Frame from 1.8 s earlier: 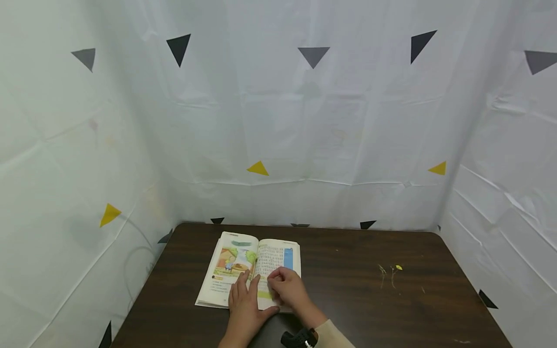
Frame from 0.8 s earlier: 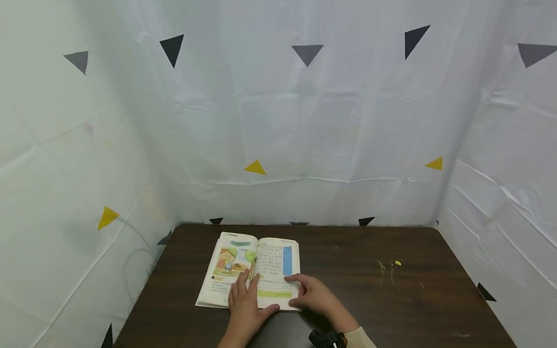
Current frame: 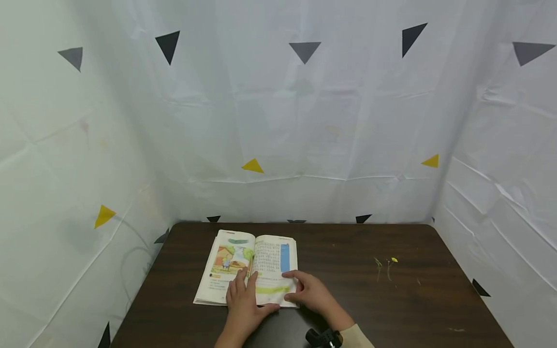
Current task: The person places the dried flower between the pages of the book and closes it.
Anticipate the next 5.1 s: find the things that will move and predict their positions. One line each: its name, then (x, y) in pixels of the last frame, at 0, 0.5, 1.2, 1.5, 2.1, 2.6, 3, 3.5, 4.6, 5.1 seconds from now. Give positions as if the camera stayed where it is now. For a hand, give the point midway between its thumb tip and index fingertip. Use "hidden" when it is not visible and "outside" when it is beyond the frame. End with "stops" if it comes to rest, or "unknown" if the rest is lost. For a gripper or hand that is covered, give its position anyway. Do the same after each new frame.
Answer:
left hand: (271, 282) (270, 282) (264, 281) (248, 273) (228, 269) (271, 286) stops
right hand: (285, 281) (290, 270) (288, 279) (289, 278) (288, 278) (288, 279) (291, 285) (328, 288) (375, 274) (376, 277)

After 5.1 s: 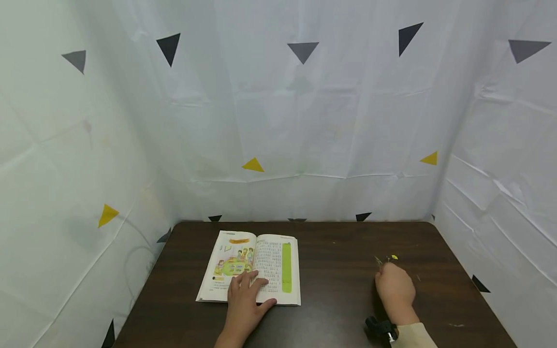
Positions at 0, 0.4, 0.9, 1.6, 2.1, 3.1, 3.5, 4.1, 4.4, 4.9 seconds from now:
thin dried flower sprig: (379, 262) (369, 266) (369, 267) (329, 254) (287, 253) (261, 254) stops
right hand: (376, 274) (374, 271) (372, 271) (331, 266) (295, 262) (267, 262) (263, 260) (268, 268) (280, 273) (290, 282)

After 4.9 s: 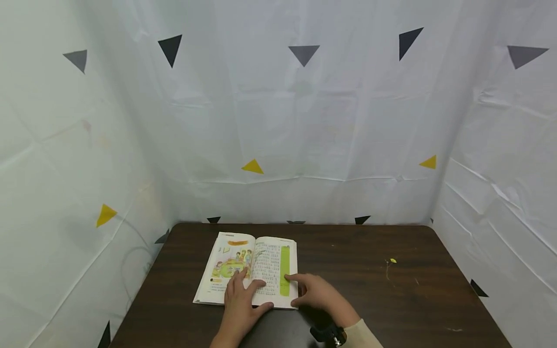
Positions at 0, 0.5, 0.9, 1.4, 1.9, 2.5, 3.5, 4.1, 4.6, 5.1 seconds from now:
left hand: (272, 288) (271, 287) (273, 287) (267, 286) (246, 276) (235, 272) (271, 290) stops
right hand: (289, 284) (289, 285) (288, 280) (291, 275) (291, 279) (290, 279) (313, 290) (379, 276) (380, 273) (386, 273)

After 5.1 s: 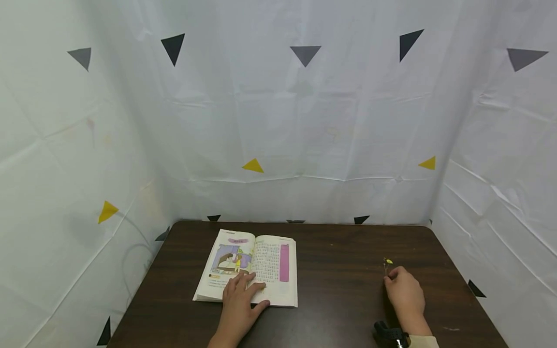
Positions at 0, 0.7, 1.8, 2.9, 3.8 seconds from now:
yellow dried flower: (387, 265) (379, 264) (328, 252) (254, 255) (252, 261)
left hand: (270, 288) (270, 288) (270, 288) (270, 290) (255, 280)
right hand: (385, 272) (381, 275) (330, 263) (264, 262) (262, 269)

